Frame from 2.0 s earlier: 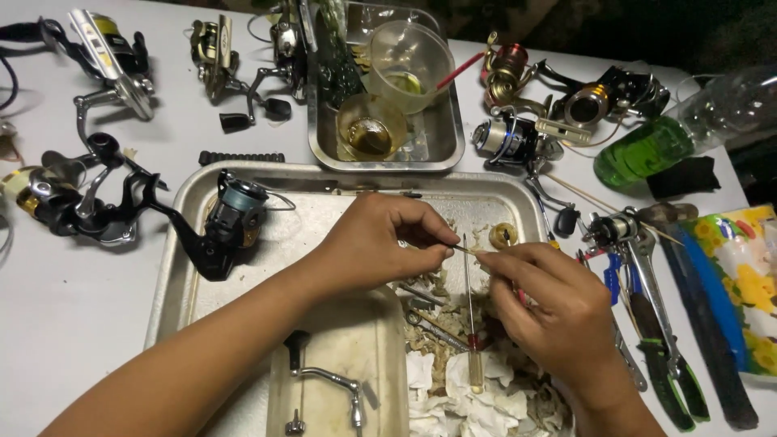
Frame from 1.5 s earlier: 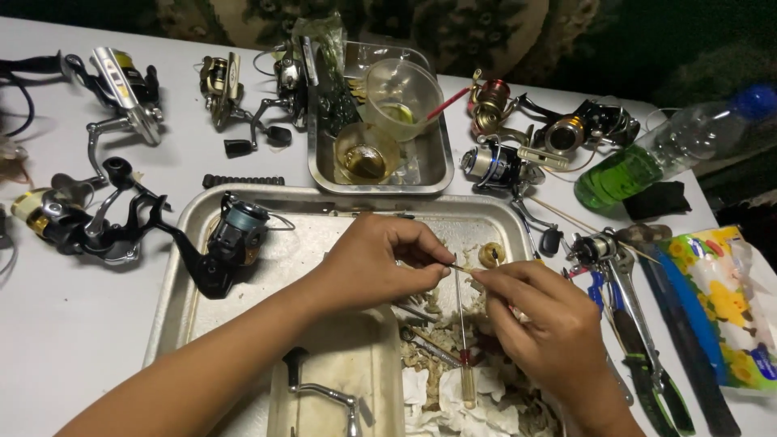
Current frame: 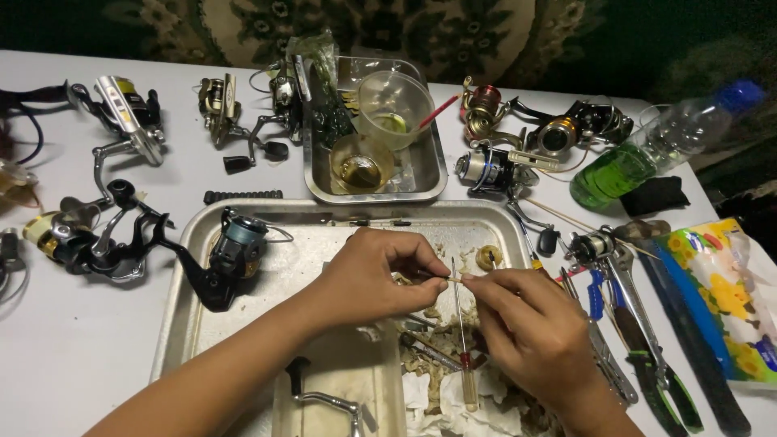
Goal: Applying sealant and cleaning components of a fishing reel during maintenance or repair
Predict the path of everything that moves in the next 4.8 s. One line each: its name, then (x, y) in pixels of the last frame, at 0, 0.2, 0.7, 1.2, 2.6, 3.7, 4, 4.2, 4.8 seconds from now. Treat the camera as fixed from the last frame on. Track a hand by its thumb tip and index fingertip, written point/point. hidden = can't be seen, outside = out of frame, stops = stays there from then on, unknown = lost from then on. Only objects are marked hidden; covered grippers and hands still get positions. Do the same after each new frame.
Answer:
thin wooden stick: (456, 279) (458, 281) (461, 285) (464, 284) (474, 283) (463, 287) (461, 286) (456, 284) (463, 284)
right hand: (479, 294)/(469, 277) (482, 295)/(471, 281) (484, 298)/(476, 288) (489, 296)/(480, 286) (500, 295)/(496, 284) (485, 298)/(479, 287) (486, 300)/(479, 284) (482, 305)/(468, 289) (502, 301)/(479, 286)

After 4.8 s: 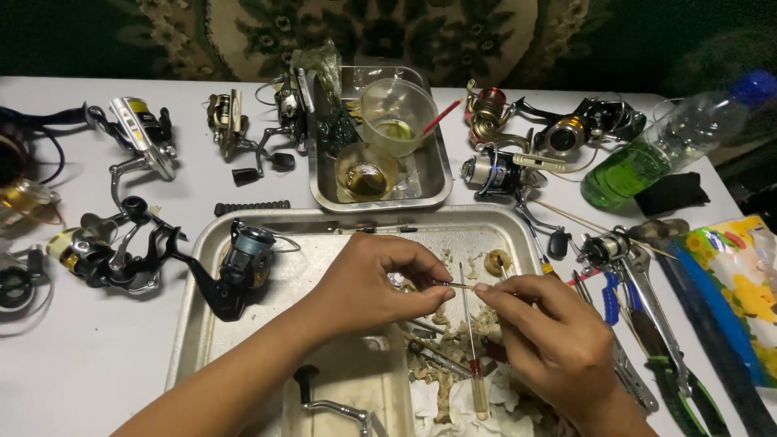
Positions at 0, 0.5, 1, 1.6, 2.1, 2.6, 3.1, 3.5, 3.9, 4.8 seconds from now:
right hand: (507, 304)/(482, 289) (505, 303)/(480, 286) (496, 304)/(477, 287) (501, 305)/(474, 283) (500, 307)/(470, 287) (495, 304)/(467, 286) (490, 306)/(463, 292) (494, 305)/(474, 285) (492, 307)/(467, 288) (495, 301)/(469, 283)

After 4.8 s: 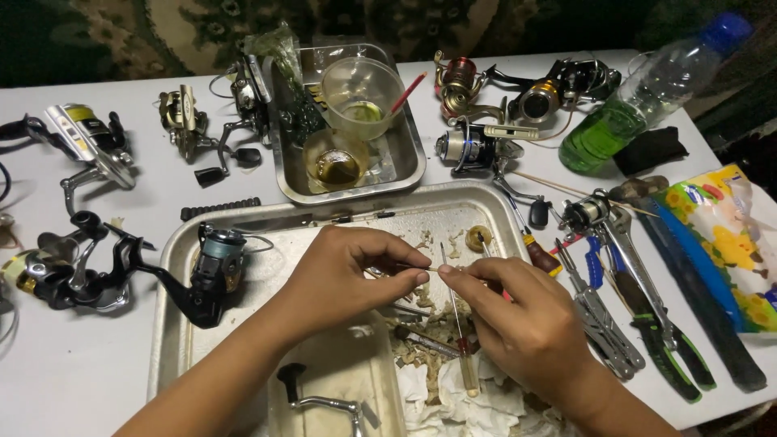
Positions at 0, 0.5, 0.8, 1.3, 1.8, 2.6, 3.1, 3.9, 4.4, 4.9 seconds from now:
thin wooden stick: (435, 271) (439, 273) (440, 276) (438, 275) (437, 278) (442, 288) (440, 287) (446, 290) (447, 286) (460, 267)
tiny metal reel part: (425, 269) (425, 272) (426, 276) (423, 275) (423, 279) (428, 288) (428, 288) (427, 289) (423, 283) (414, 267)
left hand: (423, 276)/(428, 268) (426, 285)/(425, 269) (422, 286)/(424, 276) (420, 284)/(421, 276) (421, 287)/(422, 279) (423, 296)/(423, 291) (422, 293)/(423, 292) (421, 293)/(425, 293) (421, 290)/(419, 287) (414, 281)/(413, 263)
right hand: (475, 282)/(446, 267) (481, 289)/(453, 271) (480, 293)/(455, 274) (478, 291)/(457, 273) (474, 291)/(449, 279) (473, 301)/(453, 289) (474, 305)/(450, 292) (486, 303)/(460, 289) (475, 303)/(457, 286) (487, 280)/(483, 271)

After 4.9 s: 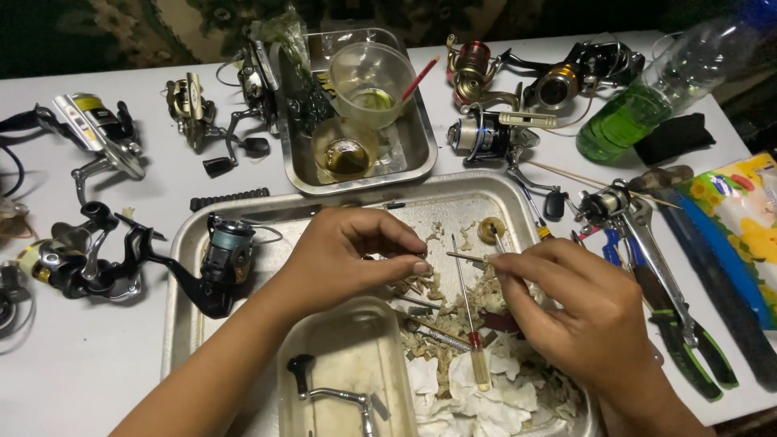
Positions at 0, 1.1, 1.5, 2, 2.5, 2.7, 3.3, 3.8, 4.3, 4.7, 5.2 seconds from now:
thin wooden stick: (471, 257) (449, 266) (453, 267) (452, 266) (455, 270) (461, 269) (451, 274) (453, 278) (449, 277) (461, 273) (458, 271)
tiny metal reel part: (424, 257) (432, 264) (438, 267) (436, 265) (437, 268) (436, 268) (434, 274) (437, 279) (436, 277) stops
left hand: (424, 271)/(422, 253) (431, 275)/(433, 260) (436, 276)/(440, 265) (437, 277)/(437, 263) (436, 282)/(438, 268) stops
right hand: (500, 271)/(495, 262) (480, 280)/(463, 267) (485, 284)/(466, 268) (481, 280)/(465, 267) (484, 283)/(469, 270) (489, 282)/(475, 270) (487, 291)/(467, 275) (476, 289)/(466, 271) (476, 282)/(461, 271) (485, 278)/(479, 267) (485, 276)/(474, 266)

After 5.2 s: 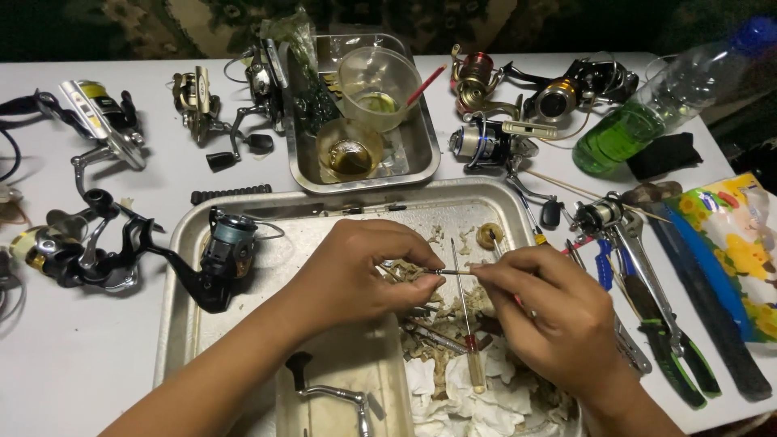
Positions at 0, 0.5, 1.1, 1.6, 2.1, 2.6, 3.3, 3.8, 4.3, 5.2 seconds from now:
thin wooden stick: (460, 272) (462, 276) (445, 275) (446, 276) (448, 276) (451, 279) (458, 282) (455, 279) (455, 281) (445, 275)
right hand: (487, 277)/(477, 267) (485, 285)/(475, 273) (469, 286)/(455, 271) (477, 285)/(460, 271) (475, 286)/(462, 270) (476, 290)/(461, 272) (500, 292)/(475, 281) (496, 292)/(472, 281) (495, 292)/(467, 280) (487, 288)/(456, 272)

